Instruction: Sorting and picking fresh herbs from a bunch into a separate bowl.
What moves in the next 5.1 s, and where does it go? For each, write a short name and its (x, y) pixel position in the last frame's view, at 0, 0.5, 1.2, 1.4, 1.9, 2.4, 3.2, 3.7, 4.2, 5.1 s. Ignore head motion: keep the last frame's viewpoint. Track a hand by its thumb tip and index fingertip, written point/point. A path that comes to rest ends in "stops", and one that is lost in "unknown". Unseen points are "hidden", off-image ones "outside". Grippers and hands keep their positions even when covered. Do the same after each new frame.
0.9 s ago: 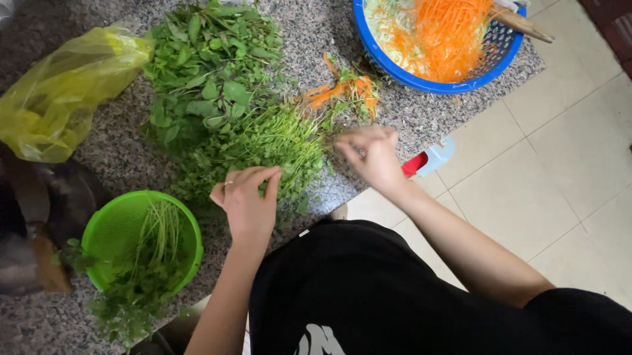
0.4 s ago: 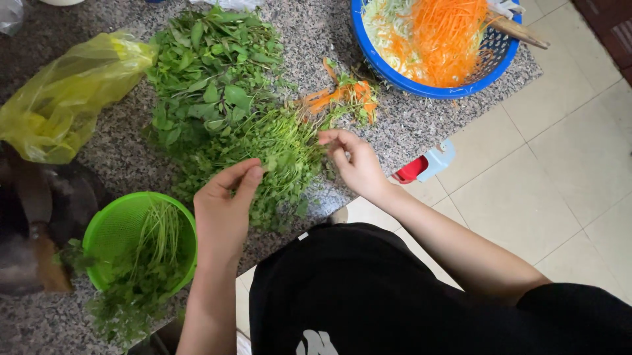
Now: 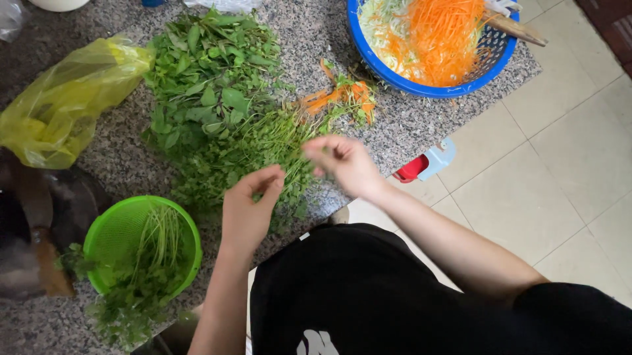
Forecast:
small bunch of cilantro sprigs: hidden hidden hidden hidden (309, 185) (309, 175) (313, 168) (299, 161) (347, 97) (302, 158)
left hand: (280, 183)/(280, 173) (280, 183)/(290, 175) (277, 173)/(276, 165) (292, 189)/(282, 174) (312, 209)/(303, 203) (293, 185)/(291, 175) (307, 179)/(299, 169) (328, 199)/(334, 175) (322, 202)/(314, 172) (295, 167)/(295, 153)
right hand: (311, 154)/(304, 151) (346, 147)/(343, 135) (339, 165)/(342, 163) (338, 169)/(338, 152) (326, 193)/(311, 185) (315, 149)/(312, 144) (327, 151)/(326, 144) (323, 145)/(326, 139) (407, 84)/(406, 80) (331, 148)/(325, 149)

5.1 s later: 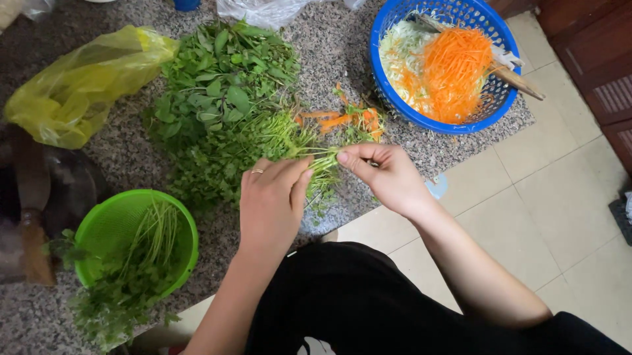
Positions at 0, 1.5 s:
small bunch of cilantro sprigs: (316, 164) (301, 179)
left hand: (310, 171)/(310, 158) (248, 168)/(266, 166)

